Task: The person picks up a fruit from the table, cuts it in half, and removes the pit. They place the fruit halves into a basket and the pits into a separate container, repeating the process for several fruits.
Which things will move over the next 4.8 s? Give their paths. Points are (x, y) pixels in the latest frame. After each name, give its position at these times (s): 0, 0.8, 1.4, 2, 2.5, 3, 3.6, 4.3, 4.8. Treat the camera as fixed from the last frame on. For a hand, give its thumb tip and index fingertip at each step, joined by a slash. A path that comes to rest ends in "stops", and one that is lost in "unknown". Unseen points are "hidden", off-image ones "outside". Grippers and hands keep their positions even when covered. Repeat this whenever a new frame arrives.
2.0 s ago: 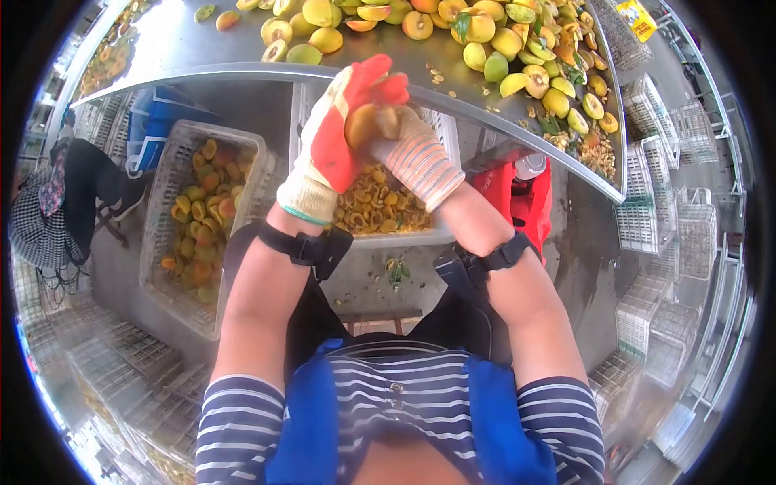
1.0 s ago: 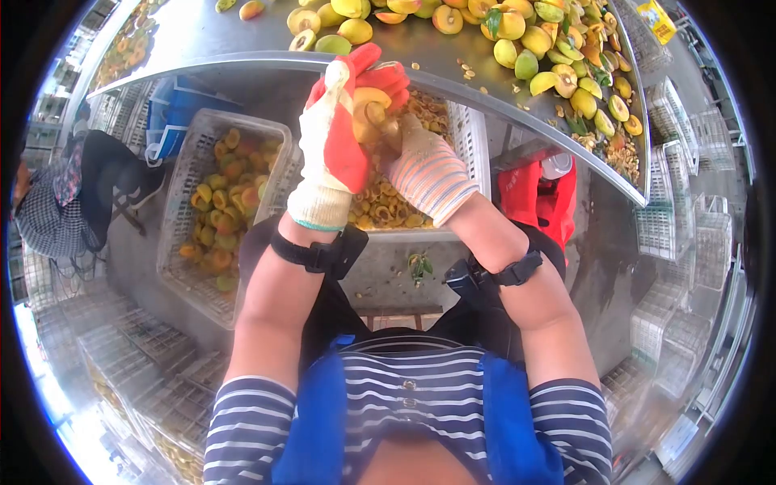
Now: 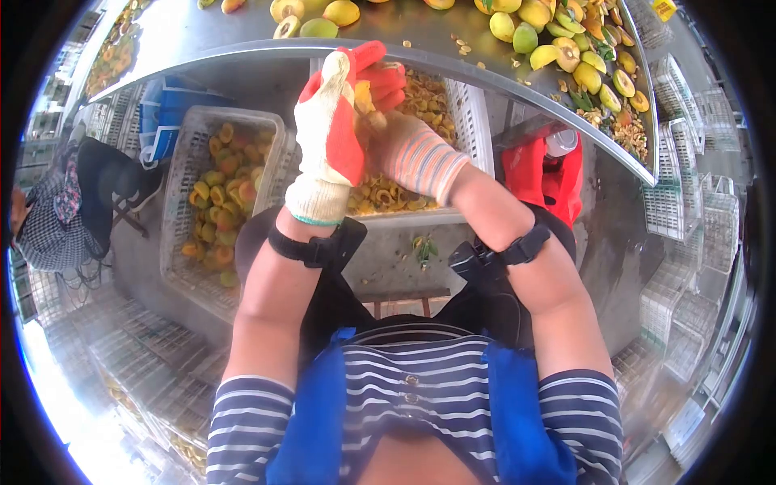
wooden-handled pitting knife: (377, 120) (381, 140) (411, 142) (446, 123) (412, 98) (370, 71) (332, 123) (390, 137) (408, 143)
yellow-orange peach half: (364, 99) (383, 110) (306, 120) hidden hidden hidden hidden hidden hidden
yellow-green peach half: (525, 38) (525, 38) (525, 38) (525, 38) (502, 22) (340, 109) (296, 128) (393, 112) (373, 98)
left hand: (342, 53)/(377, 53) (386, 61)/(421, 72) (269, 66)/(323, 59) (410, 94)/(411, 80) (367, 44)/(396, 48) (362, 113)/(345, 46) (248, 85)/(305, 60) (406, 52)/(430, 92) (359, 45)/(415, 59)
right hand: (364, 153)/(355, 132) (366, 181)/(360, 183) (402, 167)/(413, 141) (464, 144)/(458, 134) (508, 34)/(515, 20) (355, 110)/(367, 62) (331, 151)/(331, 121) (367, 169)/(360, 162) (396, 190)/(393, 174)

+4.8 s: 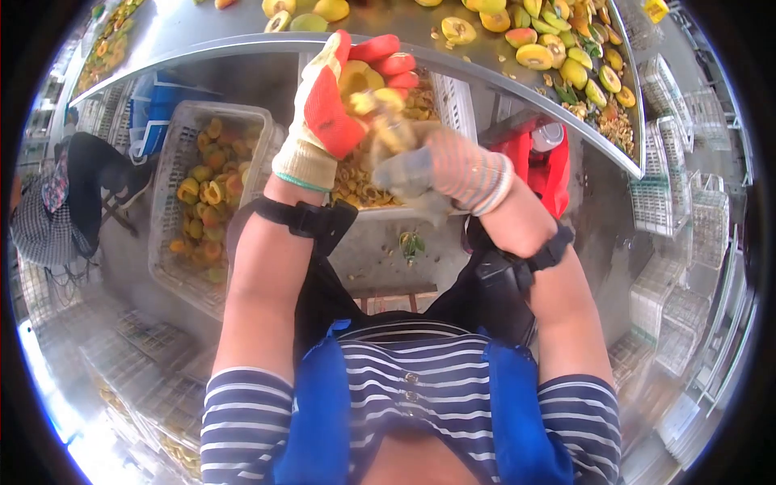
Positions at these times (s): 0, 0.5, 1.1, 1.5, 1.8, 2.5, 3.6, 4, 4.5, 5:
wooden-handled pitting knife: (392, 129) (405, 65) (418, 8) outside (317, 3) (312, 117) (325, 123) (335, 140) (432, 139) (542, 33)
yellow peach half: (458, 30) (455, 29) (323, 24) (323, 24) (309, 19) (252, 119) (265, 109) (314, 113) hidden hidden
large yellow peach half: (535, 56) (535, 56) (535, 56) (535, 56) (535, 56) (535, 56) (535, 56) (535, 56) (535, 56) (521, 45)
left hand: (346, 35)/(400, 48) (236, 93)/(233, 76) (286, 55)/(306, 45) (254, 63)/(281, 44) (240, 58)/(261, 42) (218, 78)/(265, 46) (257, 45)/(315, 25) (314, 42)/(372, 61) (242, 81)/(240, 86) (309, 26)/(331, 20)
right hand: (380, 173)/(377, 160) (461, 50)/(469, 30) (402, 28)/(415, 13) (374, 6)/outside (300, 37)/(301, 6) (307, 140)/(317, 104) (318, 166)/(310, 152) (336, 183)/(321, 168) (447, 156)/(432, 133) (515, 46)/(533, 43)

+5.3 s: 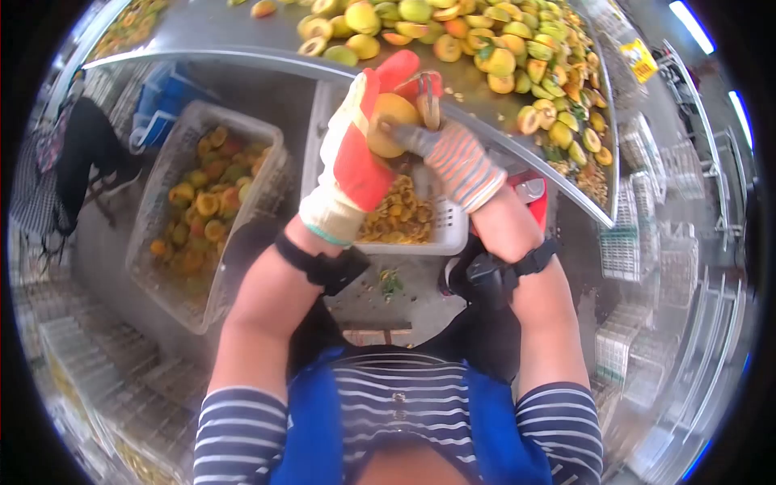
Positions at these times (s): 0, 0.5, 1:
wooden-handled pitting knife: (428, 107) (388, 120) (373, 139)
large yellow peach half: (390, 125) (345, 134) (344, 130)
left hand: (406, 97)/(407, 57) (345, 124)/(354, 67) (317, 87)/(349, 61)
right hand: (407, 128)/(412, 115) (373, 146)/(395, 122) (355, 167)/(370, 138)

